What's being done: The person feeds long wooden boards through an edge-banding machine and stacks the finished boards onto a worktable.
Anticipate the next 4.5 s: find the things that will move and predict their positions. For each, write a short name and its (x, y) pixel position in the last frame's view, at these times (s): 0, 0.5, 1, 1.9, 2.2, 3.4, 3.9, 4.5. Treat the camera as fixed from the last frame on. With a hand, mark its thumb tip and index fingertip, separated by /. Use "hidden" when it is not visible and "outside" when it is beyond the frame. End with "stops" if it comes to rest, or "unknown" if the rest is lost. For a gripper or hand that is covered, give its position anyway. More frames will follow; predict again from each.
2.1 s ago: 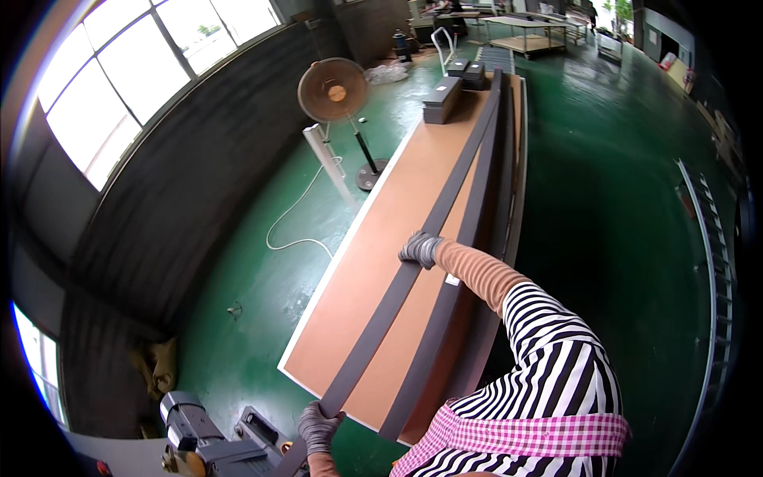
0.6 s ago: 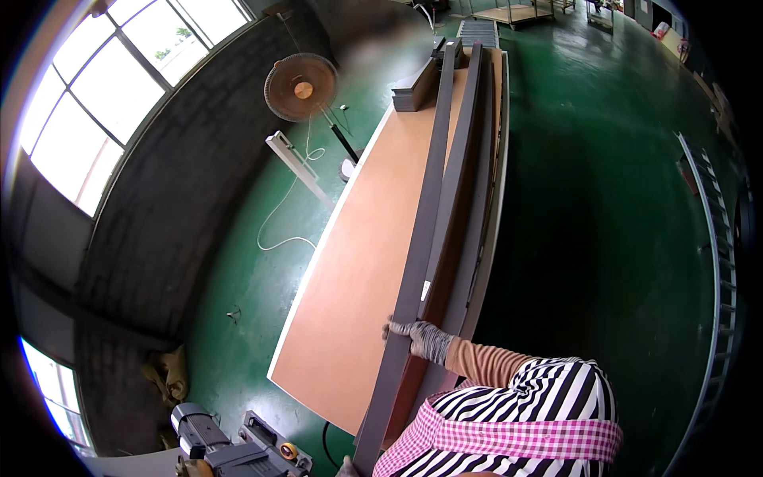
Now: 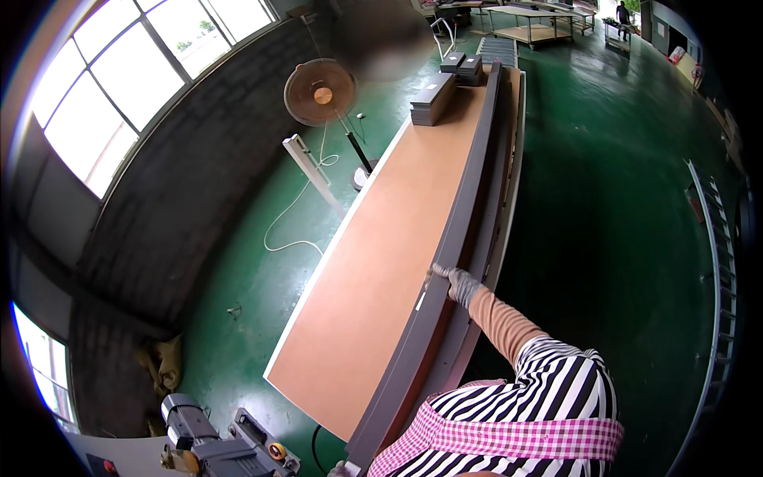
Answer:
long dark gray board with white label: (442, 262) (445, 255) (439, 270) (427, 295) (423, 307) stops
left hand: (355, 446)/(348, 446) (400, 396)/(372, 384) (397, 404)/(373, 397) (376, 439)/(344, 442) outside outside stops
right hand: (432, 267)/(428, 270) (441, 267)/(447, 258) (429, 320)/(422, 294) (430, 328)/(403, 308) (374, 372)/(356, 358) unknown

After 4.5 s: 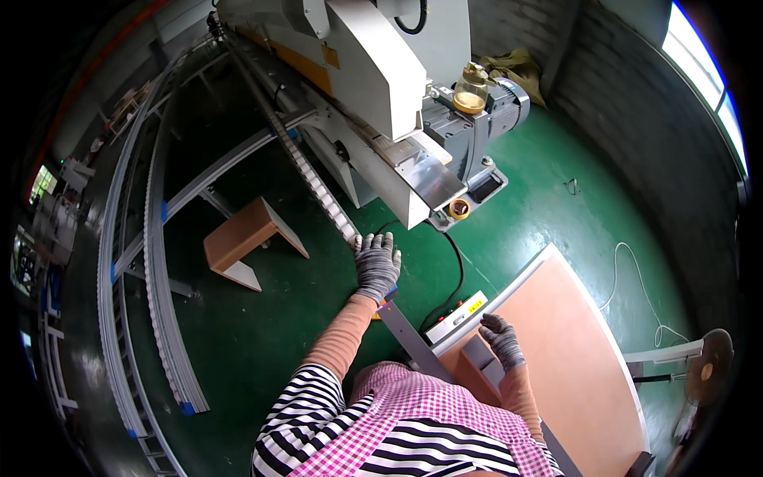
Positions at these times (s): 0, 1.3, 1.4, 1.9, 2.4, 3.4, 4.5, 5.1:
dark gray board with white label: hidden (410, 154) (410, 154) (410, 154) (450, 183) (516, 229) (583, 329) (555, 301)
left hand: (397, 251)/(388, 234) (396, 252)/(389, 242) (396, 252)/(389, 242) (396, 253)/(389, 244) (396, 254)/(391, 245) (416, 255)/(418, 215) (454, 217)/(469, 197) (500, 273)/(532, 248)
right hand: (479, 329)/(482, 316) (469, 346)/(473, 332) (469, 347)/(472, 332) (508, 266)/(503, 265) (531, 253)/(516, 251) (556, 302)/(549, 296) (598, 380)/(593, 372) (567, 318)/(558, 309)

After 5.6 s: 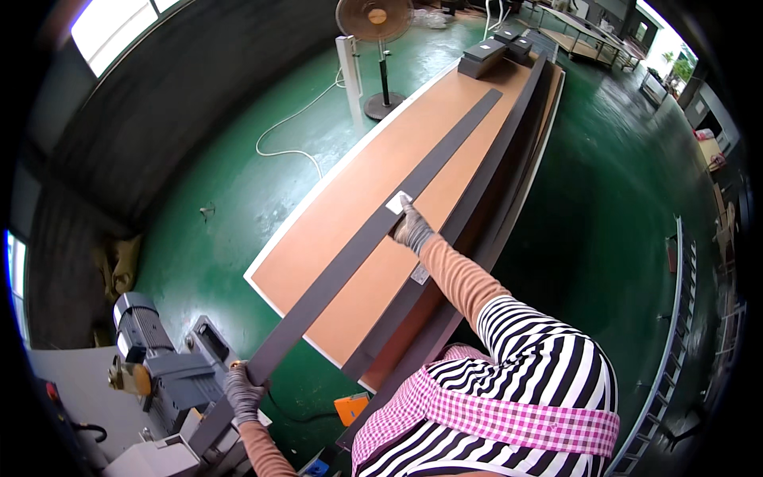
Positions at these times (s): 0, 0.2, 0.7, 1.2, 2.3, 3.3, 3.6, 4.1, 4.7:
dark gray board with white label: (349, 264) (364, 253) (400, 232) (429, 214) (400, 257) stops
long gray board with drilled holes and pink-marked end: (485, 256) (485, 256) (485, 256) (485, 256) (459, 289) (378, 399) (374, 417) (380, 444) (380, 444)
left hand: (267, 383)/(247, 366) (304, 348)/(277, 322) (278, 400)/(252, 383) (328, 363)/(309, 342) (365, 420)/(333, 434) (357, 406)/(345, 404) (353, 410)/(349, 405) (351, 408)/(350, 404) (351, 409)/(341, 405)
right hand: (399, 197)/(388, 204) (376, 229)/(371, 232) (427, 191)/(420, 196) (480, 200)/(477, 201) (461, 262)/(469, 262) (409, 291)/(406, 266) (406, 296)/(401, 271) (404, 300)/(395, 275) (410, 304)/(399, 279)

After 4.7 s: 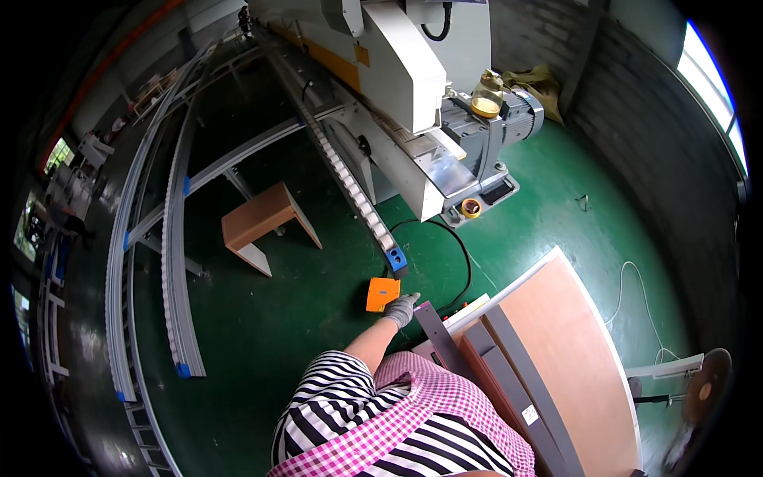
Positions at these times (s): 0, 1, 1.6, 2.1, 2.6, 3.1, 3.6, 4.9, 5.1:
dark gray board with white label: hidden (176, 136) (176, 136) (176, 136) (176, 136) (176, 136) (176, 136) (224, 195) (212, 226)
left hand: (410, 304)/(415, 295) (373, 325)/(374, 321) (354, 338)/(354, 341) (306, 364)/(306, 357) (289, 287)/(284, 271) (261, 245)/(251, 224) (239, 224)/(224, 201) (233, 216)/(228, 194) (217, 249)/(214, 225)
right hand: (488, 391)/(511, 387) (469, 409)/(494, 404) (468, 414)/(495, 404) (461, 403)/(491, 391) (450, 403)/(471, 393) (399, 370)/(400, 356) (376, 342)/(377, 338) (355, 347)/(358, 332) (338, 312)/(342, 288)

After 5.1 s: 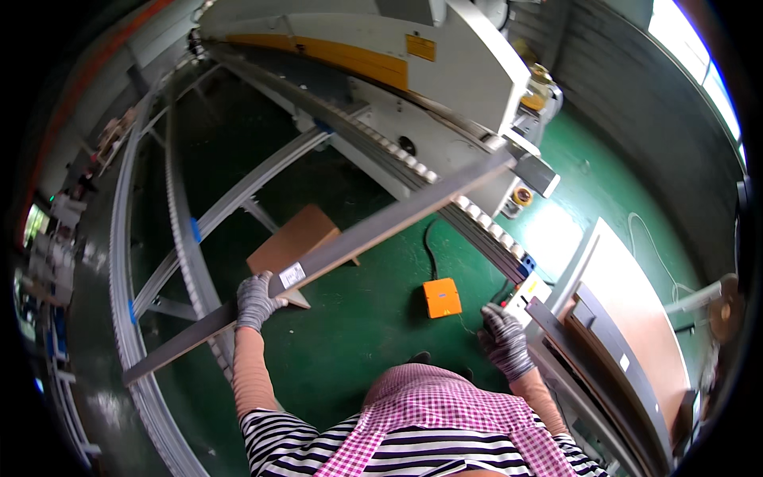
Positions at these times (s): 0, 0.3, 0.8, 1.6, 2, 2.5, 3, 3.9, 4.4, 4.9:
dark gray board with white label: (286, 280) (271, 349) (222, 387) (192, 332) (182, 316) stops
long gray board with drilled holes and pink-marked end: (593, 378) (593, 378) (593, 378) (593, 378) (601, 383) (583, 387) (547, 377) (257, 400) (212, 383) (231, 389)
left hand: (283, 303)/(268, 274) (251, 367)/(234, 338) (254, 381)/(225, 375) (228, 327)/(205, 325) (379, 306)/(366, 286) (542, 343)/(533, 346) (446, 270)/(445, 271) (395, 418)/(398, 396) (184, 364)/(191, 351) (195, 329)/(200, 321)
right hand: (481, 336)/(486, 311) (489, 319)/(480, 272) (430, 352)/(430, 333) (467, 375)/(467, 353) (568, 382)/(580, 363) (565, 380)/(575, 363) (590, 437)/(609, 403) (328, 439)/(298, 347) (501, 411)/(506, 379) (449, 422)/(458, 396)

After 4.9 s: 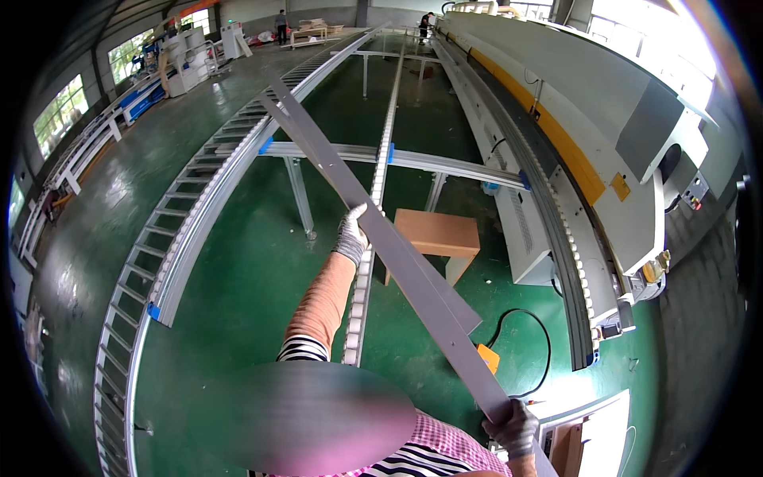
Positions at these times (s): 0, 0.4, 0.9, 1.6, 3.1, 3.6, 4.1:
dark gray board with white label: (324, 169) (331, 176) (341, 184) (344, 194) (344, 194) hidden hidden
long gray board with drilled holes and pink-marked end: (399, 260) (399, 242) (384, 239) (367, 307) (505, 330) hidden hidden
dark gray board with white label: (630, 296) (630, 296) (630, 296) (630, 296) (633, 380) (619, 439) outside
left hand: (365, 204)/(371, 203) (362, 199)/(359, 197) (360, 220)/(354, 209) (350, 240)/(322, 224) (563, 357)/(576, 338) (600, 416)/(618, 400) (602, 411)/(615, 393)
right hand: (484, 424)/(507, 406) (475, 357)/(495, 332) (437, 322)/(457, 295) (529, 354)/(552, 330) (609, 464)/(620, 458) (614, 442)/(617, 436) outside

